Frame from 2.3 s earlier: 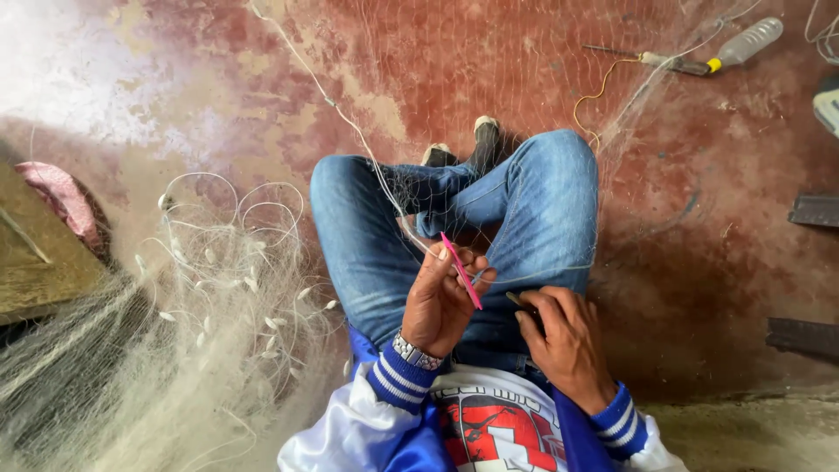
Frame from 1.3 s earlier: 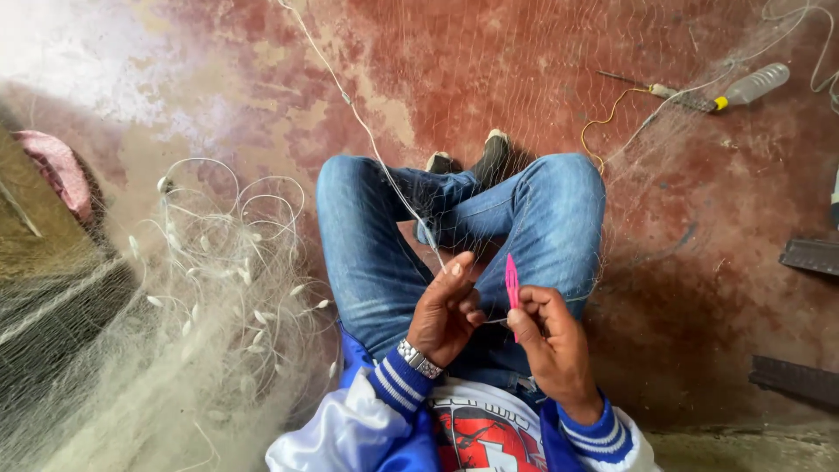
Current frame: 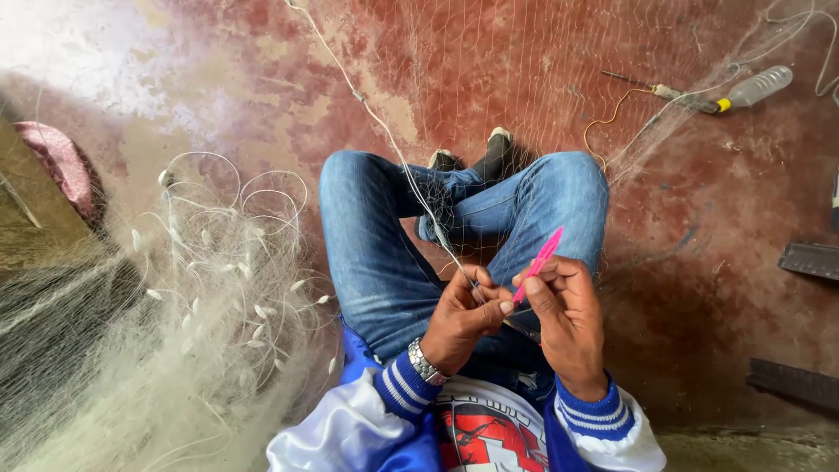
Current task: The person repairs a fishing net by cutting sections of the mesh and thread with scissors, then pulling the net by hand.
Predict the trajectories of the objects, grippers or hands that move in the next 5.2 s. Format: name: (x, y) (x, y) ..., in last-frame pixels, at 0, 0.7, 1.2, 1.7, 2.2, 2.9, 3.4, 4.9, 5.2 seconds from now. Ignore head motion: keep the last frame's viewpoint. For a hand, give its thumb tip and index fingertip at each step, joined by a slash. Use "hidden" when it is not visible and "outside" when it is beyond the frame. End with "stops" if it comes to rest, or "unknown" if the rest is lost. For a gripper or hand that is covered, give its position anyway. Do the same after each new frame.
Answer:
pink netting needle: (537, 266) (537, 280) (528, 293) (594, 290) (562, 294) (513, 285) (522, 298) (529, 273) (532, 266)
left hand: (513, 304)/(491, 281) (481, 287)/(466, 274) (480, 289)/(462, 281) (482, 291)/(462, 281) (492, 300)/(469, 290) (464, 269)/(464, 275) (474, 271)/(458, 268) (472, 272)/(452, 262) (474, 275)/(452, 263)
right hand: (535, 280)/(538, 265) (544, 293)/(535, 269) (525, 301)/(527, 301) (574, 290)/(572, 283) (537, 301)/(542, 270) (501, 283)/(499, 282) (508, 295)/(501, 293) (510, 275)/(503, 277) (514, 269)/(504, 270)

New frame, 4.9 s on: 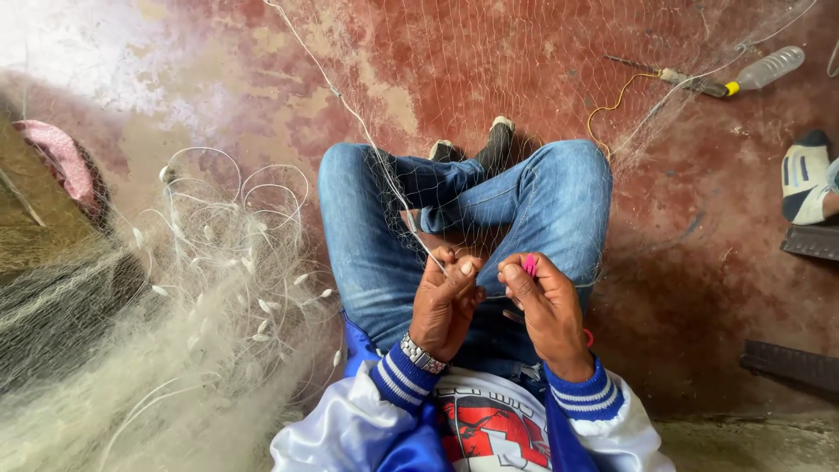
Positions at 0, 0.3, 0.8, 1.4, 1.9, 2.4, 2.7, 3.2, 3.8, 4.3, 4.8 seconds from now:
pink netting needle: (530, 266) (533, 259) (529, 261) (501, 267) (496, 273) (479, 333) (504, 340) (550, 311) (540, 356) (536, 379) (539, 351)
left hand: (471, 265)/(451, 255) (473, 269)/(451, 257) (473, 268)/(453, 258) (477, 270)/(457, 262) (478, 273)/(458, 263) (482, 278)/(458, 273) (484, 280)/(460, 274) (489, 285)/(463, 277) (492, 286)/(465, 278) (496, 290)/(468, 282) (479, 276)/(457, 277)
right hand: (510, 268)/(503, 270) (514, 262)/(504, 263) (510, 265)/(502, 264) (509, 268)/(504, 263) (498, 274)/(491, 265) (468, 367)/(458, 346) (505, 332)/(495, 339) (541, 318)/(541, 309) (529, 356)/(519, 343) (517, 375)/(503, 369) (520, 349)/(508, 354)

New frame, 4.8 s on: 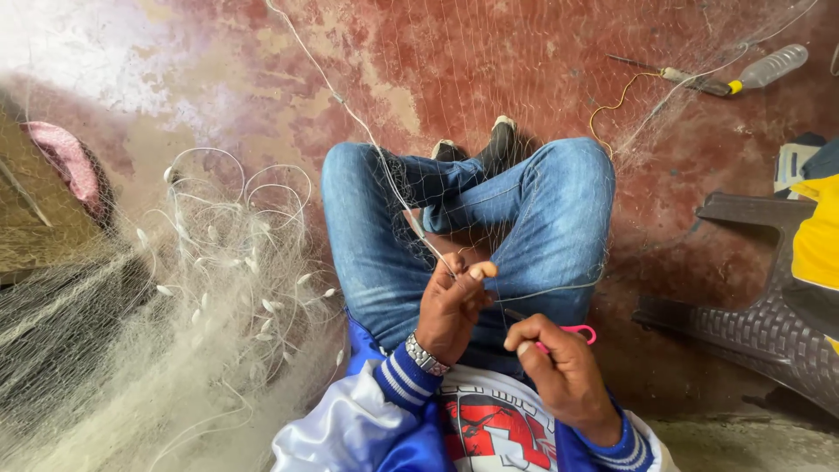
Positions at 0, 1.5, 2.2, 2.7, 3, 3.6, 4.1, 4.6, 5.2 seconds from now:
pink netting needle: (540, 346) (503, 283) (606, 343) (537, 365) (500, 378) (544, 289) (504, 285) (514, 293) (497, 303)
left hand: (480, 272)/(458, 274) (482, 272)/(487, 274) (493, 278)/(498, 285) (485, 275)/(481, 282) (482, 272)/(476, 283) (453, 261)/(457, 253) (460, 259)/(475, 256) (463, 268)/(464, 269) (472, 307)/(464, 283)
right hand: (521, 344)/(509, 350) (512, 282)/(505, 277) (596, 344)/(588, 324) (529, 368)/(530, 364) (506, 379)/(490, 373) (542, 298)/(544, 278) (505, 292)/(509, 264) (527, 302)/(523, 288) (500, 307)/(491, 285)

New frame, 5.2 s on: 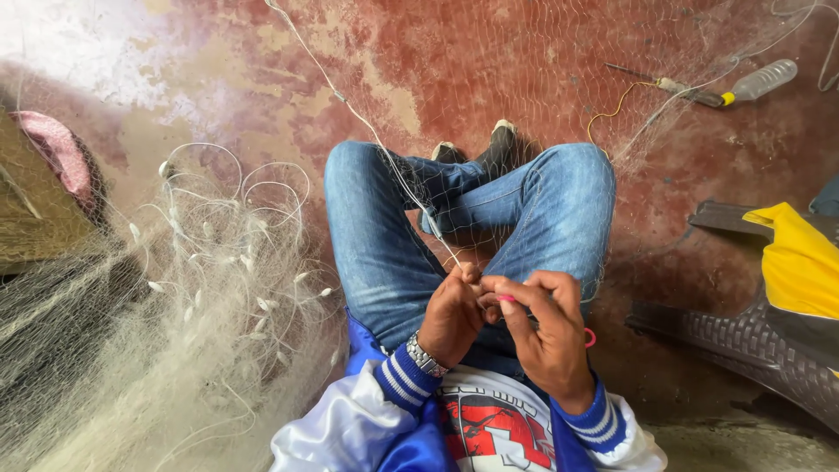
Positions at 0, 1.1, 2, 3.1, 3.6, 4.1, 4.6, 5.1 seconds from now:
pink netting needle: (506, 299) (642, 348) (505, 273) (651, 288) (679, 257) (677, 235) stops
left hand: (478, 304)/(470, 280) (471, 262)/(474, 266) (479, 268)/(477, 274) (491, 273)/(496, 273) (496, 278)/(502, 283) (498, 280)/(502, 285) (505, 307)/(499, 274) (512, 309)/(501, 276)
right hand: (510, 302)/(501, 281) (661, 358)/(640, 341) (511, 276)/(510, 271) (671, 291)/(649, 270) (718, 247)/(691, 234) (711, 229)/(696, 221) stops

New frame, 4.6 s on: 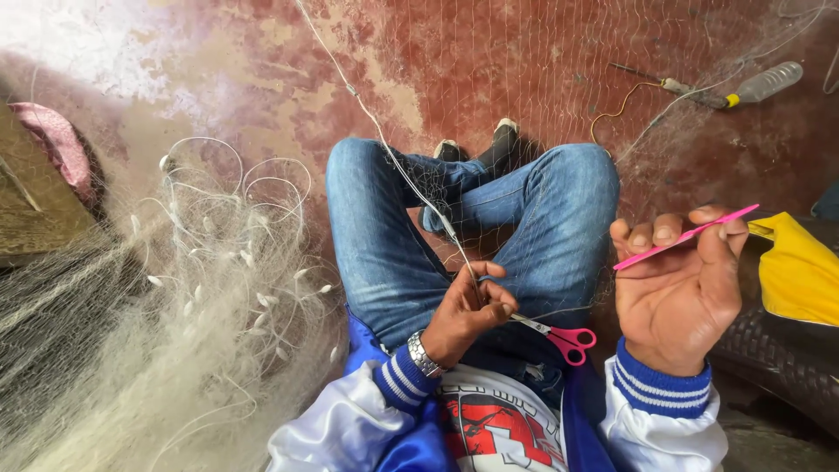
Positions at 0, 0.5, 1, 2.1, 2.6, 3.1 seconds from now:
pink netting needle: (686, 237) (688, 235) (494, 422) (493, 303) (546, 427) (652, 429)
left hand: (508, 308)/(501, 274) (514, 310)/(504, 277) (514, 301)/(491, 275) (493, 281)/(491, 283) (497, 295)/(479, 280) (501, 306)/(491, 287)
right hand: (714, 231)/(702, 223) (719, 229)/(705, 219) (498, 424)/(477, 422) (501, 309)/(496, 288) (552, 432)/(524, 403) (661, 439)/(635, 413)

